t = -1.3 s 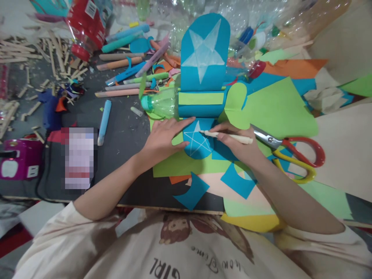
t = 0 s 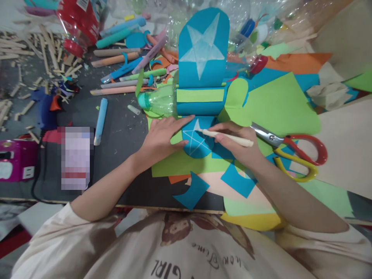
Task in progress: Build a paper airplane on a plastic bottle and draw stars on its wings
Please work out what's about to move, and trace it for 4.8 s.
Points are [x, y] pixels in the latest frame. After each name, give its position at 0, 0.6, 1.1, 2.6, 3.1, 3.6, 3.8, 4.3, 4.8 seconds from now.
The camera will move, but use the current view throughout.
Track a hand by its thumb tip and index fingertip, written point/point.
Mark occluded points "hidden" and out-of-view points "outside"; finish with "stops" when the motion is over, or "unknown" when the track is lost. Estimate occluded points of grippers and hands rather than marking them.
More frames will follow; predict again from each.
right hand: [212, 135]/[208, 135] [209, 140]/[203, 140] [209, 137]/[205, 137] [209, 140]/[206, 143] [209, 139]/[207, 142] [211, 138]/[208, 140] stops

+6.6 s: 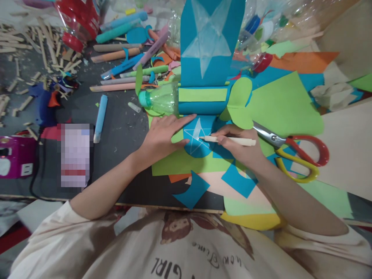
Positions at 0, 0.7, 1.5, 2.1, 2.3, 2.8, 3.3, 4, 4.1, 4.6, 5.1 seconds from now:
right hand: [215, 138]/[213, 142] [219, 133]/[216, 137] [220, 135]/[216, 140] [216, 139]/[214, 144] [218, 136]/[214, 141] [210, 144]/[208, 145] [212, 140]/[213, 143] [212, 137]/[212, 138] [211, 137]/[211, 138] [211, 139]/[212, 141] [213, 136]/[212, 137]

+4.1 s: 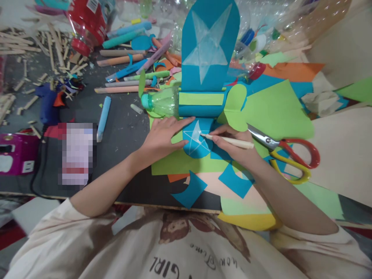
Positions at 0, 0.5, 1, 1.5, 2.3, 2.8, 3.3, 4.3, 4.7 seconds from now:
right hand: [209, 138]/[209, 140] [209, 140]/[210, 142] [211, 137]/[210, 139] [210, 137]/[211, 140] [212, 138]/[214, 142] [213, 138]/[216, 143] [212, 142]/[213, 147] [214, 139]/[216, 144] [212, 142]/[210, 143]

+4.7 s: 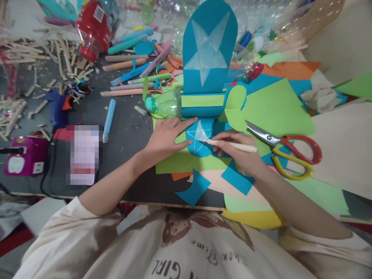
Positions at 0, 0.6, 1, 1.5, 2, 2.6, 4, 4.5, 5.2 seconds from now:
white marker pen: [230, 145] [221, 146] [220, 147] [220, 152] [224, 150] [222, 146] [222, 153] [222, 146] [222, 152]
right hand: [214, 140]/[212, 141] [205, 145]/[206, 145] [205, 147]/[206, 147] [206, 151]/[208, 155] [207, 148]/[210, 152] [208, 145]/[204, 146] [207, 152]/[205, 156] [208, 145]/[205, 145] [206, 151]/[206, 156]

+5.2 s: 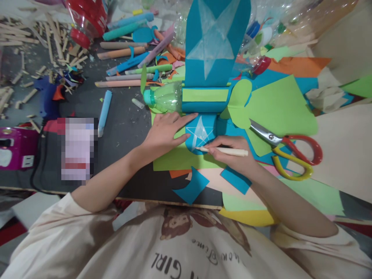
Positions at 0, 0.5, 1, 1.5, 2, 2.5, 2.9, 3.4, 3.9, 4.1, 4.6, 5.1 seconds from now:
white marker pen: [222, 150] [221, 146] [223, 143] [223, 146] [225, 143] [224, 147] [224, 149] [225, 144] [226, 148] [227, 144] [226, 148] [227, 145]
right hand: [206, 149]/[206, 154] [206, 145]/[204, 146] [208, 141]/[205, 142] [207, 146]/[205, 148] [210, 141]/[207, 142] [209, 146]/[208, 150] [209, 148]/[208, 152] [211, 142]/[207, 144] [210, 146]/[209, 150] [212, 141]/[210, 144] [210, 146]/[210, 151] [212, 142]/[210, 146]

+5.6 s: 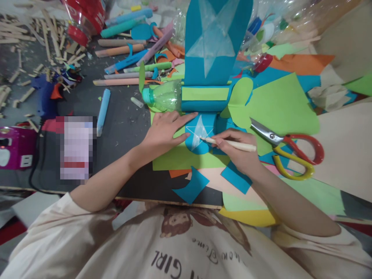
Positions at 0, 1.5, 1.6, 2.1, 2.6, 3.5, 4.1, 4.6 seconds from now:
white marker pen: [228, 143] [231, 144] [231, 146] [225, 152] [223, 153] [234, 134] [234, 134] [237, 132]
right hand: [213, 140]/[211, 144] [215, 141]/[214, 147] [215, 141]/[215, 148] [210, 149]/[209, 156] [207, 151]/[205, 156] [208, 131]/[221, 139] [208, 132]/[226, 140] [209, 132]/[226, 140]

